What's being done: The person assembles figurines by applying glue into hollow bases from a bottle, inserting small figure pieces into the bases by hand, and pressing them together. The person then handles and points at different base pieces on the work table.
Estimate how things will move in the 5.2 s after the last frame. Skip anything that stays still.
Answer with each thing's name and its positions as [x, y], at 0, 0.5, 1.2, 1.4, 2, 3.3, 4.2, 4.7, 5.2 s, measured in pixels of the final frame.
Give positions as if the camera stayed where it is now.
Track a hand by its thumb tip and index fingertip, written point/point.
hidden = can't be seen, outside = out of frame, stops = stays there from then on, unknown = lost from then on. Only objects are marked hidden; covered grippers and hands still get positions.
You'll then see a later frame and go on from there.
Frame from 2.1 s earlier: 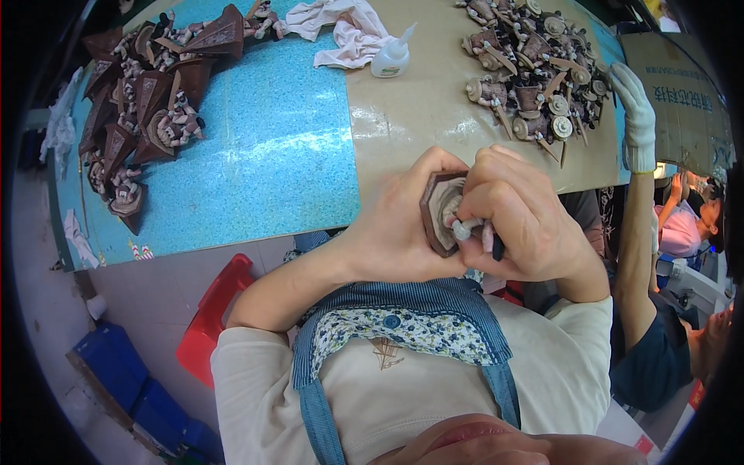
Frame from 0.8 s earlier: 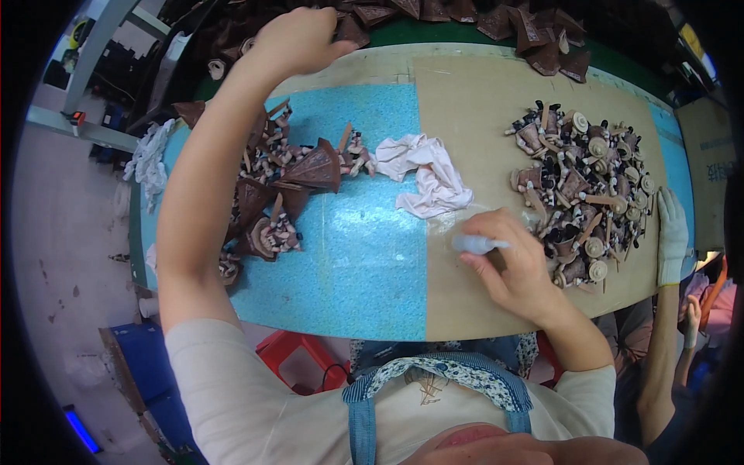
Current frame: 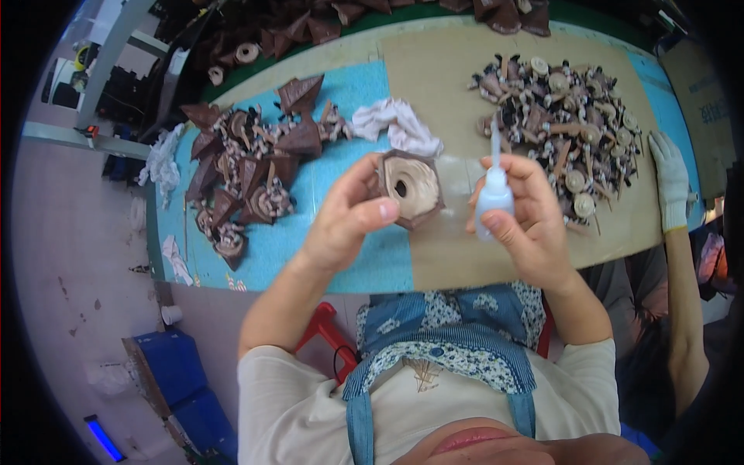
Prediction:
small plastic glue bottle: [494, 203] [526, 268] [509, 286] [509, 278] [470, 124] [452, 122] stops
brown pointed figurine base: [408, 187] [441, 269] [444, 272] [440, 267] [389, 230] [377, 253] [469, 266] [466, 282] [452, 273]
small warrior figure: hidden [494, 186] [494, 186] [494, 186] [494, 186] [505, 226] [493, 277] [486, 300] [471, 265]
left hand: [391, 199]/[408, 158] [459, 313]/[446, 231] [468, 313]/[453, 238] [465, 308]/[448, 235] [404, 264]/[381, 199] [443, 259]/[332, 247] [484, 303]/[478, 238] [482, 312]/[480, 249] [470, 322]/[486, 251]
right hand: [484, 216]/[486, 161] [516, 284]/[521, 250] [505, 294]/[505, 269] [502, 289]/[505, 262] [470, 142]/[463, 106] [512, 231]/[501, 206] [489, 284]/[485, 263] [485, 308]/[479, 288] [479, 279]/[457, 251]

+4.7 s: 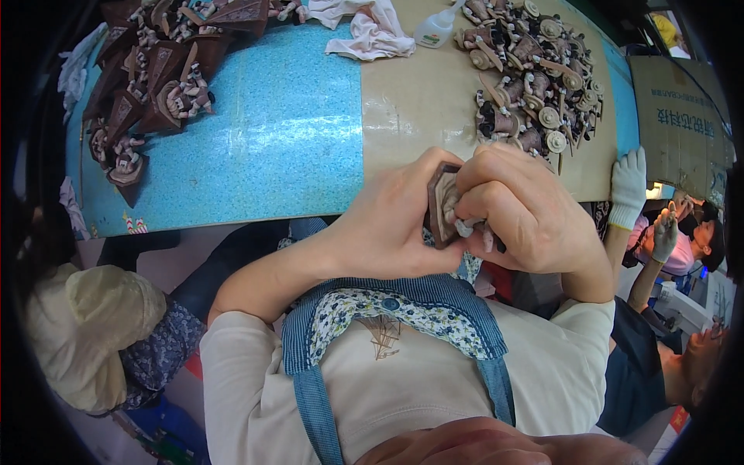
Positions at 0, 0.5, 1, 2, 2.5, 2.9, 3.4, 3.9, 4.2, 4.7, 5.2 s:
small plastic glue bottle: [436, 29] [436, 29] [436, 29] [464, 32] [512, 98] [533, 131] [528, 162] [531, 215] [522, 222] [529, 225] [520, 214]
brown pointed figurine base: [444, 206] [433, 193] [265, 86] [234, 69] stops
small warrior figure: [479, 227] [467, 182] [312, 86] [275, 71] stops
brown pointed figurine base: hidden hidden hidden hidden hidden [408, 93] [391, 148] [428, 194] [431, 197] [436, 202] [432, 196]
left hand: [459, 244]/[459, 169] [457, 255]/[467, 171] [287, 119]/[285, 38] outside outside [414, 88]/[409, 65] [382, 154]/[392, 121] [446, 239]/[438, 159] unknown
right hand: [470, 238]/[476, 211] [474, 200]/[456, 161] [487, 92]/[496, 31] [450, 45]/[462, 17] [496, 105]/[508, 72] [515, 133]/[531, 80] [515, 173]/[513, 134] [509, 227]/[530, 191] [506, 232]/[522, 204] [510, 235]/[527, 209] [504, 226]/[518, 200]

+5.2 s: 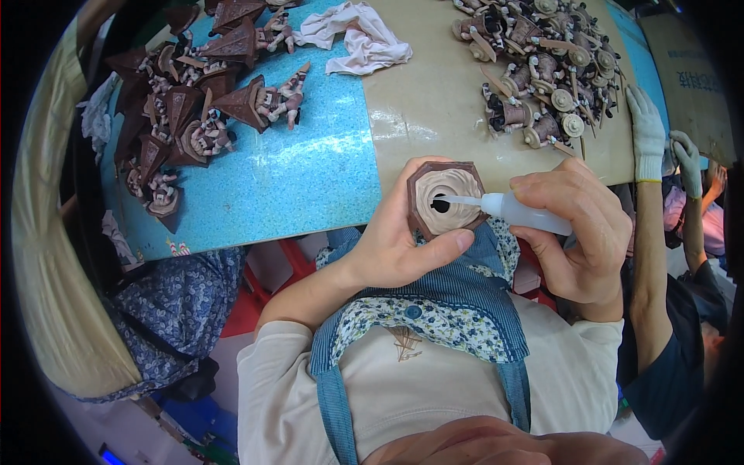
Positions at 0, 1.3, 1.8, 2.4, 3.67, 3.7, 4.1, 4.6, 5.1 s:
small plastic glue bottle: [527, 212] [412, 20] [412, 20] [412, 20] [412, 20] [412, 20] [412, 20] [454, 20] [535, 154]
brown pointed figurine base: [446, 200] [370, 142] [368, 145] [442, 183] [441, 208] [438, 211] [159, 121] stops
small warrior figure: hidden [477, 47] [511, 66] [513, 167] [469, 191] [467, 193] [192, 95] [175, 92] [158, 90]
brown pointed figurine base: hidden hidden hidden hidden hidden hidden outside outside [409, 176]
left hand: [468, 240]/[457, 167] [416, 157]/[329, 117] [441, 158]/[309, 119] [475, 238]/[443, 137] [450, 262]/[477, 181] [440, 263]/[476, 183] [182, 109]/[152, 62] outside [453, 237]/[421, 131]
right hand: [520, 224]/[528, 195] [475, 48]/[474, 19] [492, 92]/[512, 36] [494, 193]/[502, 153] [494, 198]/[465, 195] [492, 198]/[464, 199] [443, 58]/[444, 5] [455, 35]/[454, 14] [525, 178]/[527, 130]

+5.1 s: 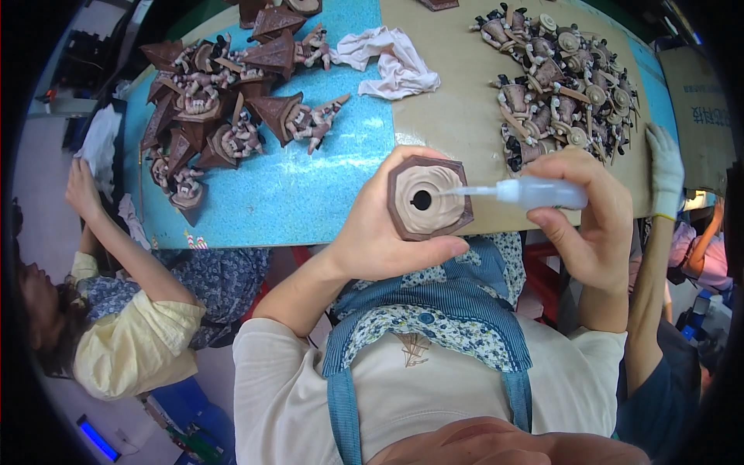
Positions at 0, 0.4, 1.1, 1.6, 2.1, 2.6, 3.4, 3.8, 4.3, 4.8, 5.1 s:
small plastic glue bottle: [542, 193] [515, 226] [518, 201] [455, 59] stops
brown pointed figurine base: [429, 199] [442, 211] [433, 204] [372, 167] [392, 173] [419, 171] [478, 202] [478, 220] [467, 219] [456, 200] [361, 155]
small warrior figure: hidden hidden hidden hidden hidden [523, 107] [530, 207] [506, 238] [498, 210] [487, 187] [403, 139]
left hand: [463, 258]/[444, 159] [472, 261]/[452, 177] [464, 249]/[440, 174] [390, 209]/[358, 120] [423, 193]/[363, 146] [466, 197]/[382, 147] [495, 250]/[485, 167] [491, 258]/[486, 186] [482, 271]/[487, 194] [485, 251]/[476, 180] [385, 186]/[348, 102]
right hand: [532, 211]/[539, 169] [512, 240]/[519, 204] [514, 218]/[524, 186] [455, 71]/[454, 41] [536, 97]/[534, 79] [536, 110]/[508, 76] [520, 225]/[520, 197] [515, 246]/[499, 227] [493, 229]/[472, 193] [496, 217]/[485, 175] [476, 145]/[486, 78]

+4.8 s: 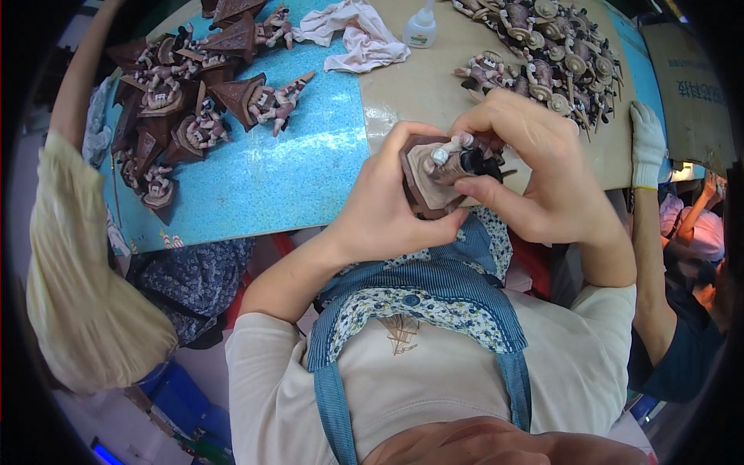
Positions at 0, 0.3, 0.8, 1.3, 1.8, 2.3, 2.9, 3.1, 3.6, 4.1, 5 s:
small plastic glue bottle: [421, 28] [421, 28] [429, 27] [548, 63] [518, 183] [500, 195] [496, 181] [513, 161] [450, 15] [445, 20] [445, 20]
brown pointed figurine base: [432, 177] [329, 136] [284, 101] [240, 69] [201, 43] stops
small warrior figure: [465, 160] [372, 115] [320, 94] [269, 78] [223, 67] stops
brown pointed figurine base: hidden hidden outside outside [411, 180] [414, 184] [408, 181] [398, 181] [351, 138] [365, 140] [285, 137]
small warrior figure: hidden hidden hidden hidden hidden hidden hidden hidden hidden [484, 73] [408, 146]
left hand: [466, 229]/[453, 154] [353, 166]/[308, 81] outside outside [449, 230]/[412, 133] [456, 234]/[419, 138] [447, 231]/[410, 136] [437, 225]/[398, 140] [369, 178]/[347, 87] [397, 158]/[329, 116] [355, 106]/[227, 172]
right hand: [476, 193]/[461, 147] [450, 116]/[458, 46] [427, 44]/[429, 21] [533, 70]/[523, 23] [508, 200]/[511, 157] [495, 208]/[494, 170] [493, 194]/[492, 159] [508, 173]/[508, 137] [445, 20]/outside [480, 86]/[494, 63] [429, 167]/[412, 142]

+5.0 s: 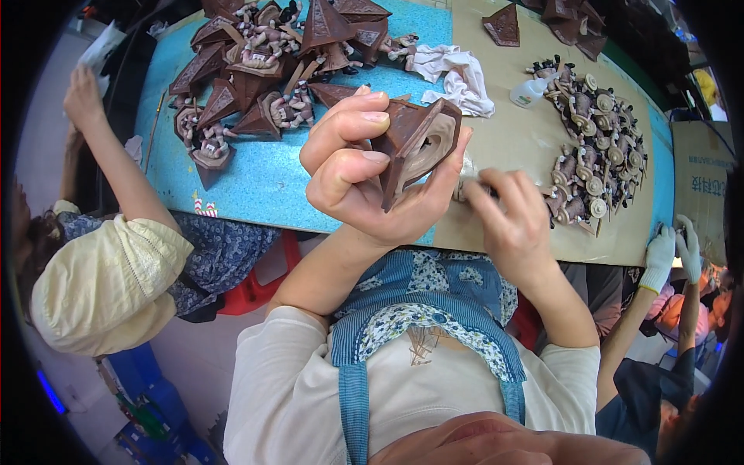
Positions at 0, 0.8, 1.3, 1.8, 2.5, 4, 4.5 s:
small plastic glue bottle: [528, 92] [528, 92] [528, 92] [528, 92] [528, 92] [601, 156] [582, 223]
brown pointed figurine base: [416, 149] [413, 171] [477, 203] [498, 237] [500, 237] hidden [394, 49]
small warrior figure: [473, 189] [472, 215] [545, 207] [524, 251] [526, 223] hidden [396, 93]
brown pointed figurine base: [502, 26] [502, 26] [502, 26] hidden hidden [521, 45] [480, 217]
left hand: [465, 143]/[373, 158] [485, 158]/[361, 188] [491, 257]/[485, 169] [503, 279]/[515, 211] [517, 290]/[531, 216] [522, 60]/[526, 41] [490, 241]/[497, 191]
right hand: [484, 212]/[480, 186] [459, 232]/[487, 201] [553, 224]/[544, 178] [523, 261]/[530, 239] [531, 240]/[527, 206] [589, 155]/[592, 122] [564, 241]/[579, 204]

